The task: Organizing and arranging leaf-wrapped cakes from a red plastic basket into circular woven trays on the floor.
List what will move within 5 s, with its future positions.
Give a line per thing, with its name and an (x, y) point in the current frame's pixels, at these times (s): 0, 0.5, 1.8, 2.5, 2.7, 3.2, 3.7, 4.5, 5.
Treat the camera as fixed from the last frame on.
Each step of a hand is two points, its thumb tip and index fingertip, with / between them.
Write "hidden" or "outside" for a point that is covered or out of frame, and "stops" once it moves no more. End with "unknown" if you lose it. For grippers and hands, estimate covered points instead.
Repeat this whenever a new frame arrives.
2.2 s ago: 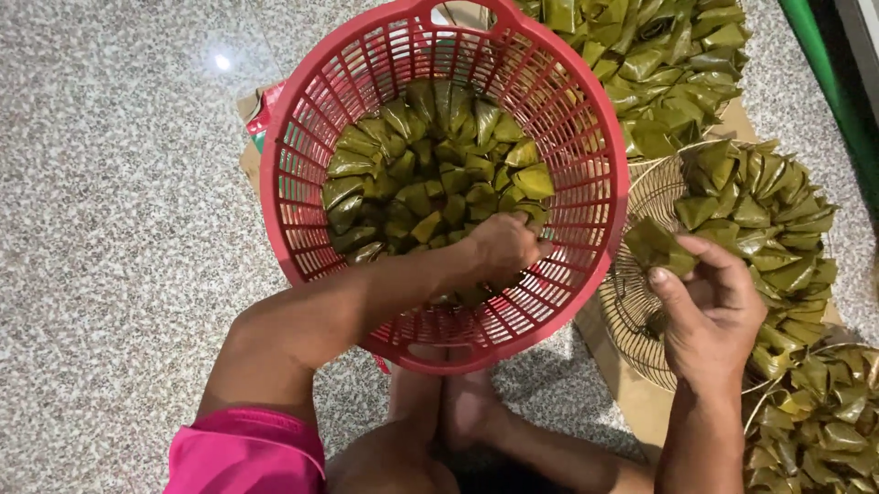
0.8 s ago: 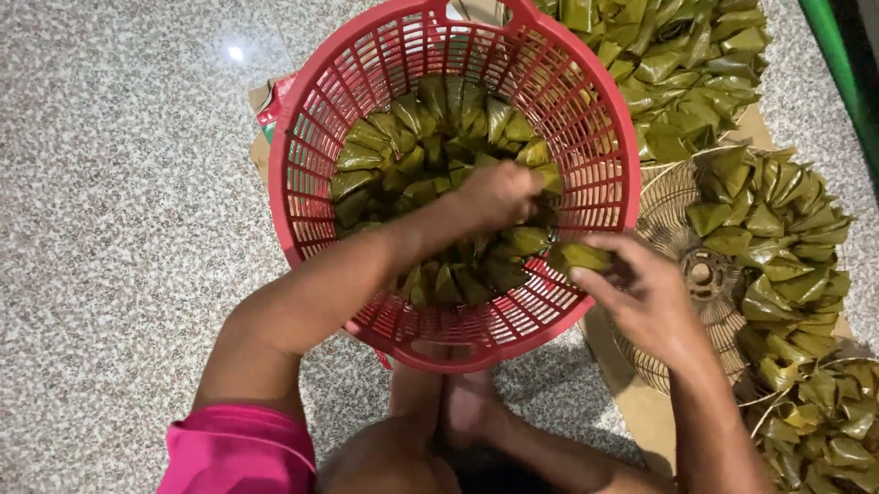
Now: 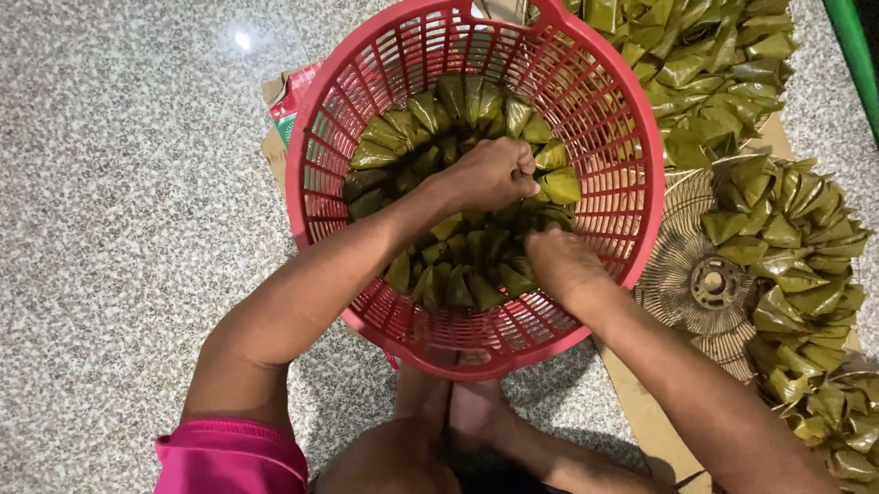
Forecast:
green leaf-wrapped cake: hidden hidden (607, 334) (602, 250) (601, 231) (591, 218) hidden hidden hidden
green leaf-wrapped cake: (742, 250) (742, 250) (742, 250) (742, 250) (742, 250) (742, 250) (742, 250) (742, 250) (765, 266)
left hand: (534, 189)/(530, 173) (539, 194)/(534, 164) (605, 350)/(614, 314) (575, 248)/(634, 223) (586, 240)/(628, 206) (592, 225)/(609, 199) (529, 211)/(539, 204) (518, 207)/(518, 202) (505, 195)/(510, 170)
right hand: (545, 262)/(544, 259) (563, 264)/(581, 252) (639, 356)/(604, 312) (629, 237)/(611, 223) (625, 219)/(619, 213) (610, 229)/(626, 218) (707, 346)/(728, 336) (724, 296)/(750, 287) (746, 276)/(760, 279)

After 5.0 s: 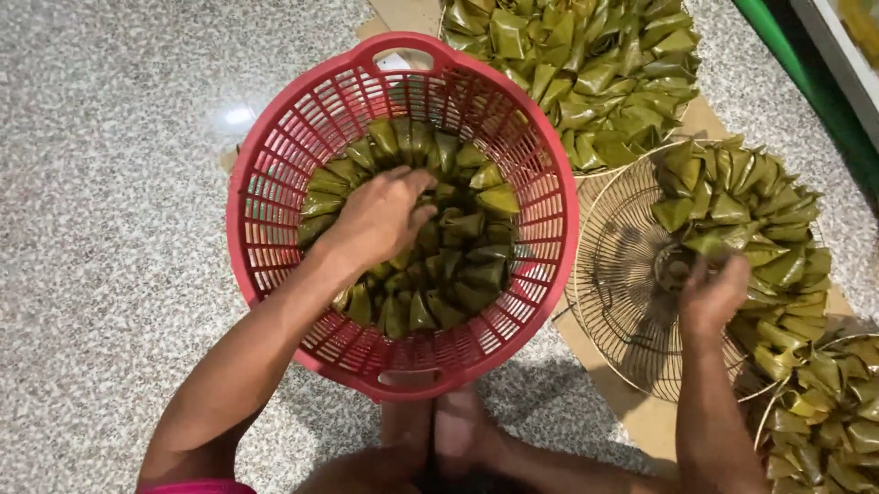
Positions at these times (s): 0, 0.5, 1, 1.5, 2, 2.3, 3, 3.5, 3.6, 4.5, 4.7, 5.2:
green leaf-wrapped cake: (711, 244) (598, 284) (516, 281) (506, 296) (517, 281) (495, 239) (444, 196) (455, 215) (456, 218) hidden hidden hidden
left hand: (428, 215)/(431, 191) (570, 323)/(571, 261) (515, 315)/(515, 252) (515, 302)/(500, 287) (485, 289)/(525, 279) (471, 238)/(490, 227) (434, 216)/(420, 199) (457, 239)/(471, 178) (459, 242)/(477, 188) (455, 207)/(474, 198) (463, 212)/(473, 195) (450, 202)/(453, 196)
right hand: (703, 257)/(714, 257) (611, 307)/(642, 317) (524, 309)/(572, 309) (507, 315)/(538, 282) (523, 273)/(531, 246) (534, 231)/(525, 210) (435, 378)/(438, 342) (466, 238)/(481, 191) (465, 239)/(476, 195) (660, 342)/(677, 329) (681, 357)/(696, 350) (686, 280)/(711, 282)

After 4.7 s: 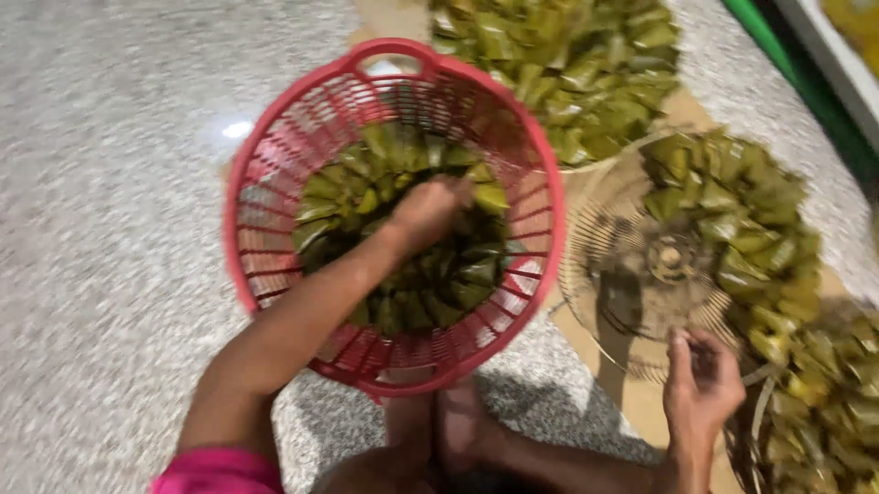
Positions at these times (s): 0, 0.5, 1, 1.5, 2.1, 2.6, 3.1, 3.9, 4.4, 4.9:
green leaf-wrapped cake: hidden hidden hidden (673, 155) (516, 287) (505, 291) (477, 216) hidden hidden hidden
left hand: (454, 207)/(463, 190) (441, 199)/(444, 193) (422, 207)/(413, 184) (417, 211)/(425, 190) (502, 308)/(516, 267) (483, 278)/(483, 270) (468, 240)/(470, 191) (444, 174)/(435, 182) (445, 175)/(458, 168) (427, 186)/(419, 160)
right hand: (679, 338)/(693, 331) (682, 262)/(707, 264) (647, 169)/(689, 142) (676, 154)/(691, 150) (515, 295)/(537, 268) (493, 294)/(511, 269) (482, 214)/(490, 197) (646, 301)/(645, 292) (674, 275)/(681, 275) (649, 197)/(673, 193)

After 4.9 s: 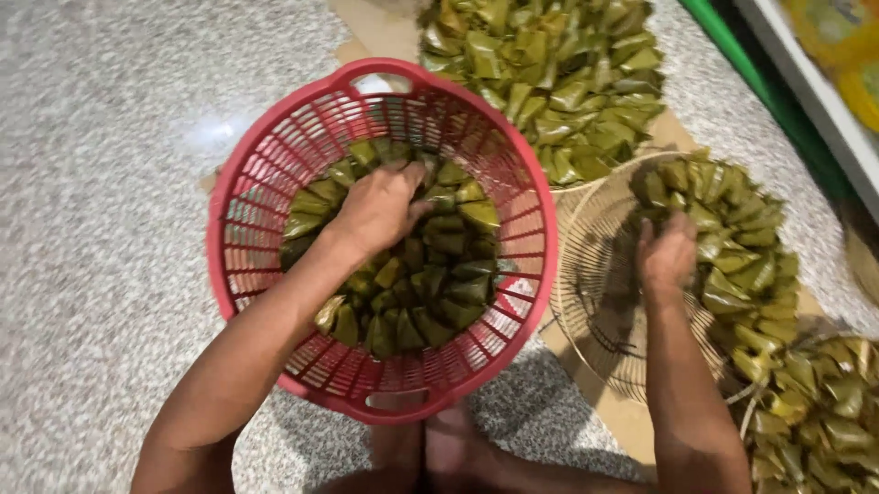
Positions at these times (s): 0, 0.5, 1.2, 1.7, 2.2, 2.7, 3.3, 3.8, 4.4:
green leaf-wrapped cake: (661, 220) (656, 244) (458, 271) (394, 197) hidden hidden hidden hidden hidden
green leaf-wrapped cake: hidden hidden hidden hidden hidden (767, 269) (752, 298) (583, 325) (382, 201)
left hand: (427, 207)/(419, 181) (404, 224)/(406, 201) (465, 300)/(469, 250) (380, 215)/(400, 186) (400, 191)/(403, 187) (394, 199)/(394, 186) (440, 230)/(438, 206) (565, 365)/(576, 313) (376, 214)/(382, 173)
right hand: (647, 221)/(671, 218) (671, 246)/(683, 258) (472, 317)/(493, 301) (570, 332)/(582, 324) (645, 342)/(655, 340) (746, 277)/(781, 251) (765, 315)/(790, 326) (589, 354)/(613, 326) (618, 373)/(630, 360)

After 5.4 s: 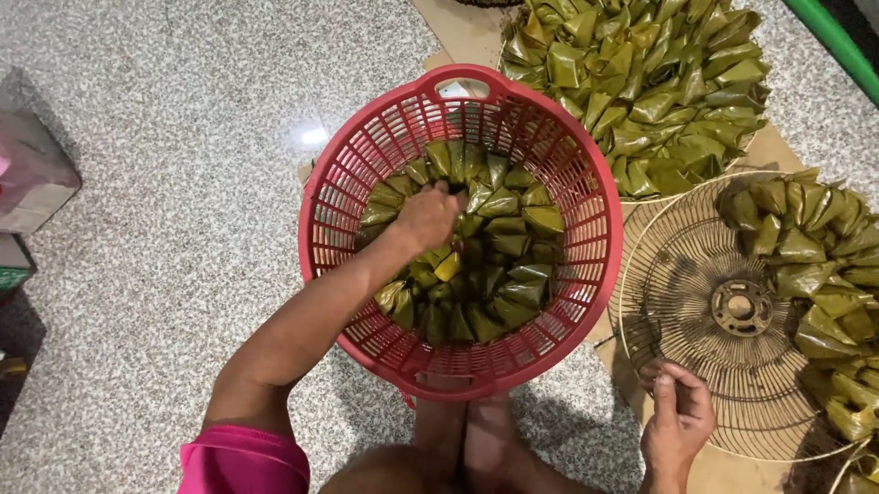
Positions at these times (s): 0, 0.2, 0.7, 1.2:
left hand: (433, 215)/(439, 223) (442, 220)/(440, 224) (466, 218)/(444, 232) (436, 236)/(441, 208)

